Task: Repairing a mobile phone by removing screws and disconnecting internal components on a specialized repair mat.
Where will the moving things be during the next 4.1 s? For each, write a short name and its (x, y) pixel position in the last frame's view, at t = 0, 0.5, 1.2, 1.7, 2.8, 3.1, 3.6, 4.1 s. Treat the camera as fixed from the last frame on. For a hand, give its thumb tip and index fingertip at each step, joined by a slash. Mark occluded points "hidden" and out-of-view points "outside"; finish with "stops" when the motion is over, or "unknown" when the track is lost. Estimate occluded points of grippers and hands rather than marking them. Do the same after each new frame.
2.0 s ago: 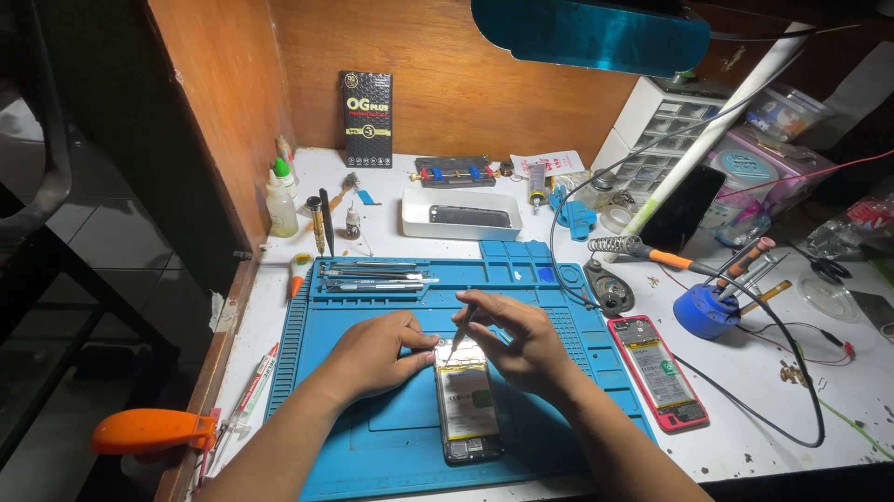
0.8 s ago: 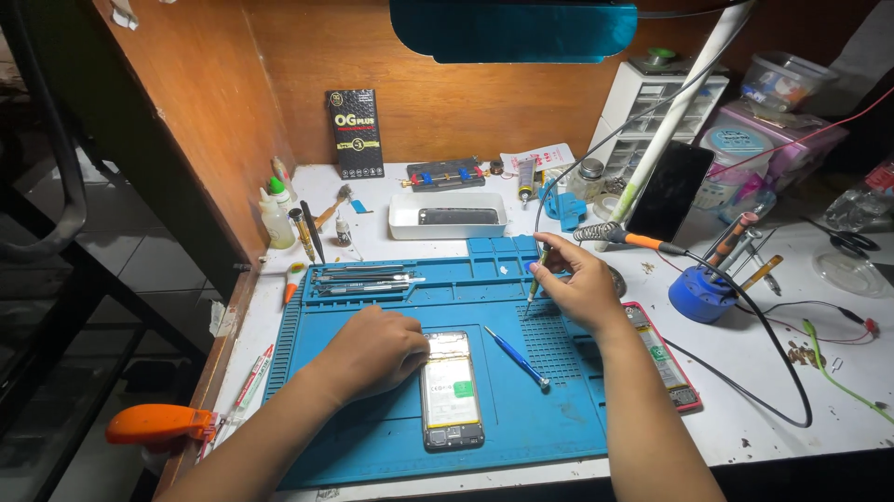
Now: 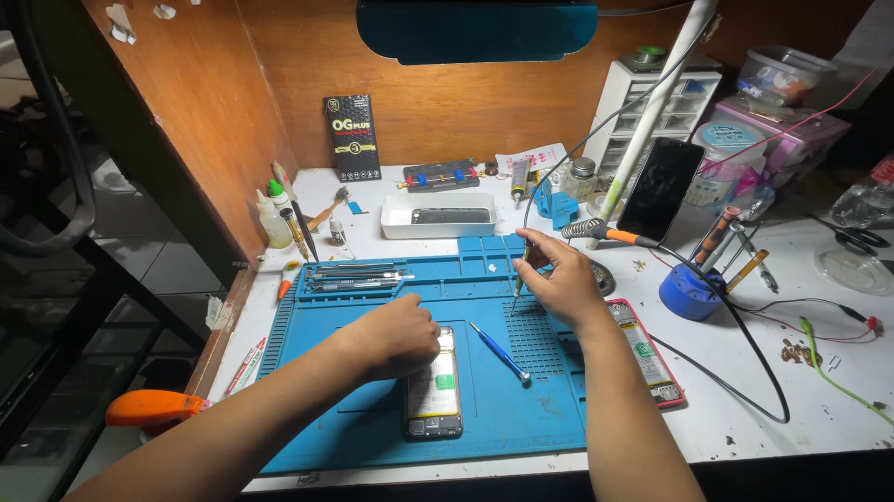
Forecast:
yellow-green precision screwdriver: (520, 280) (522, 274) (503, 272) (446, 289) (437, 293) (430, 296) (439, 295) (434, 307)
left hand: (410, 356)/(416, 355) (420, 287)/(422, 282) (404, 366)/(402, 326) (413, 375)/(412, 325) stops
right hand: (520, 262)/(519, 231) (522, 258)/(519, 229) (509, 258)/(514, 223) (450, 289)/(451, 250) (436, 292)/(434, 263) (431, 299)/(425, 275) (444, 284)/(440, 268) (422, 306)/(460, 313)

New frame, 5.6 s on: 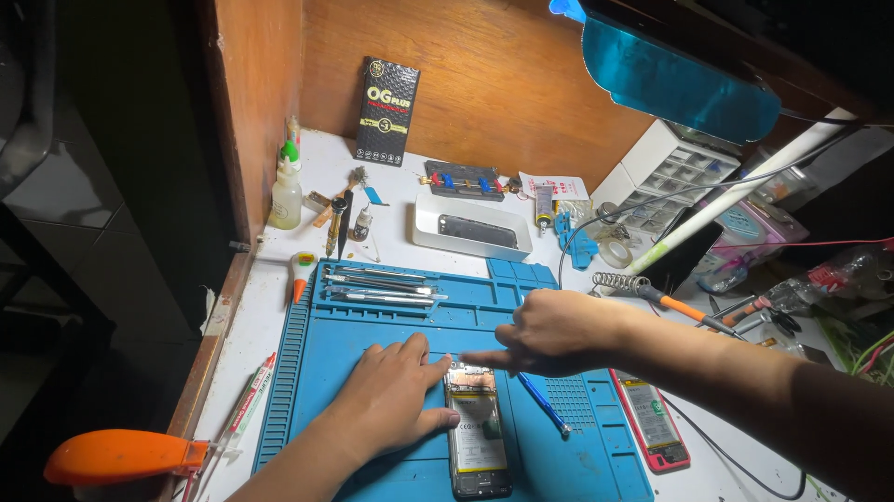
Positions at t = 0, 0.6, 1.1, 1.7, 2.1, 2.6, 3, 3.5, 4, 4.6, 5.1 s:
yellow-green precision screwdriver: hidden hidden hidden hidden hidden hidden hidden hidden (541, 337) (543, 363) (545, 364)
left hand: (459, 420)/(452, 359) (457, 418)/(449, 360) (455, 417)/(448, 359) (455, 417)/(448, 357) (455, 418)/(448, 357) (454, 416)/(448, 355) (454, 416)/(448, 356) (455, 417)/(448, 357) (455, 417)/(448, 354) (464, 372)/(462, 373) (472, 354)/(471, 358)
right hand: (505, 369)/(460, 359) (502, 347)/(502, 345) (500, 364)/(506, 361) (497, 352)/(504, 348) (502, 359)/(510, 361) (498, 360)/(516, 367) (494, 357)/(513, 359) (503, 352)/(511, 348) (538, 341)/(530, 332) (554, 363)/(545, 354) (558, 365)/(546, 357)

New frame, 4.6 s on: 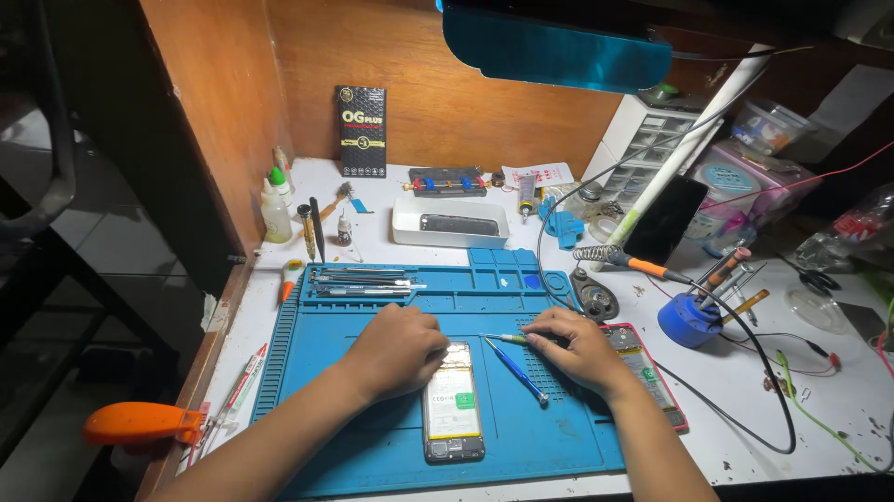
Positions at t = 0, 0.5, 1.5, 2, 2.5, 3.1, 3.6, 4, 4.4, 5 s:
left hand: (439, 352)/(439, 353) (450, 336)/(450, 340) (451, 346)/(461, 342) (450, 339)/(457, 338) (458, 344)/(457, 339) (453, 346)/(461, 338) (454, 343)/(459, 336) (452, 344)/(456, 338) (429, 284)/(424, 287) (438, 289)/(436, 290)

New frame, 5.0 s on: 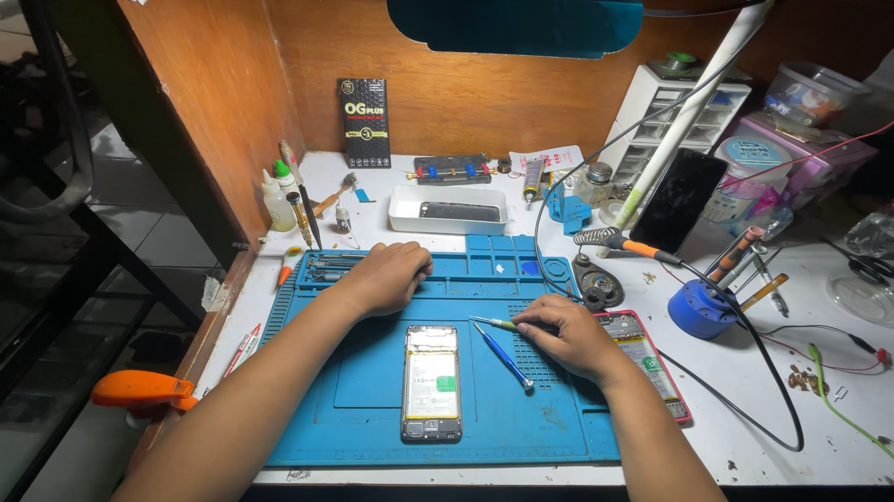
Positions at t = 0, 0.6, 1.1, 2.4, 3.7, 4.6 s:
yellow-green precision screwdriver: (508, 325) (507, 323) (526, 301) (477, 314) (470, 317) (451, 332)
left hand: (425, 274)/(423, 275) (395, 338)/(398, 326) (413, 394)/(417, 330) (421, 390)/(416, 332) stops
right hand: (520, 325)/(513, 320) (521, 322)/(516, 313) (539, 305)/(533, 292) (471, 327)/(476, 281) (469, 333)/(463, 292) (444, 325)/(474, 320)

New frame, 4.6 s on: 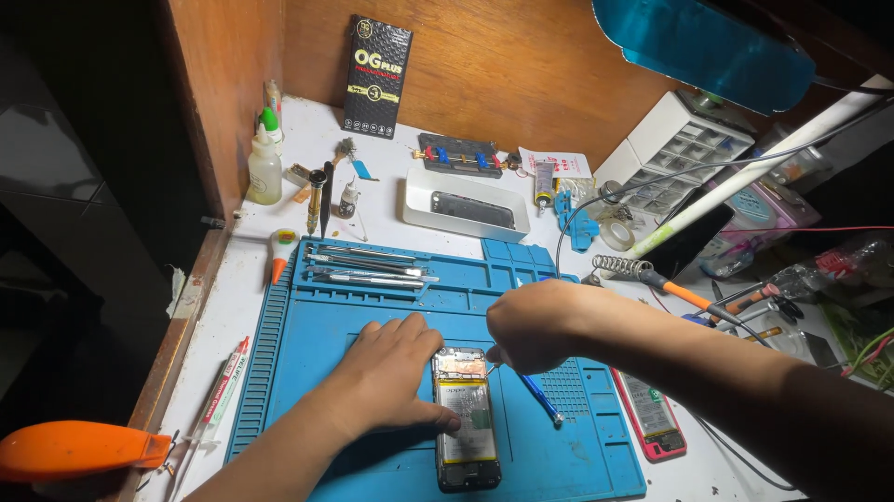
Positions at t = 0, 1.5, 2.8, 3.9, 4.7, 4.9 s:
right hand: (491, 360)/(519, 353) (508, 349)/(530, 353) (510, 376)/(524, 360) (505, 381)/(531, 367) (510, 362)/(537, 366) (532, 359)/(539, 373)

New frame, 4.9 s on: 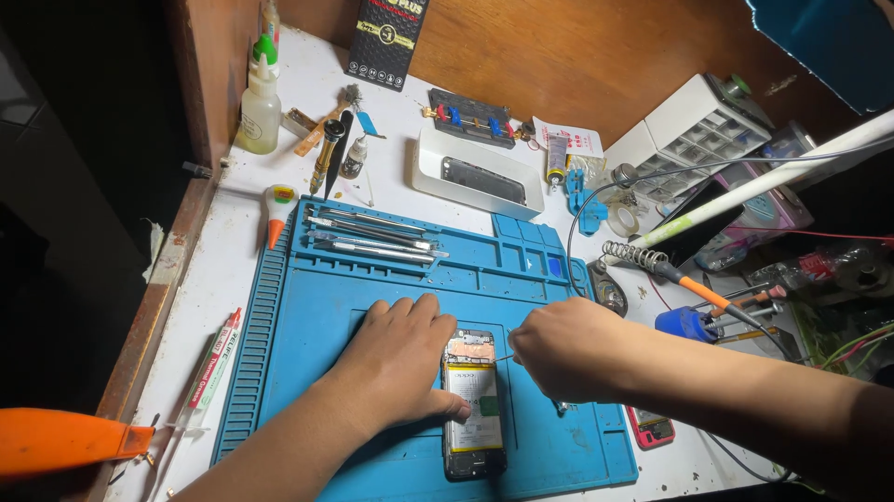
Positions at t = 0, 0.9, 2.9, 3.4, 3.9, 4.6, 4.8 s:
yellow-green precision screwdriver: (508, 358) (500, 358) (589, 380) (589, 380) (578, 341) (576, 347) (566, 348)
right hand: (542, 351)/(547, 365) (506, 352)/(524, 352) outside (581, 416)/(581, 375) (579, 357)/(582, 347) (569, 339)/(562, 333) (557, 340)/(553, 335)

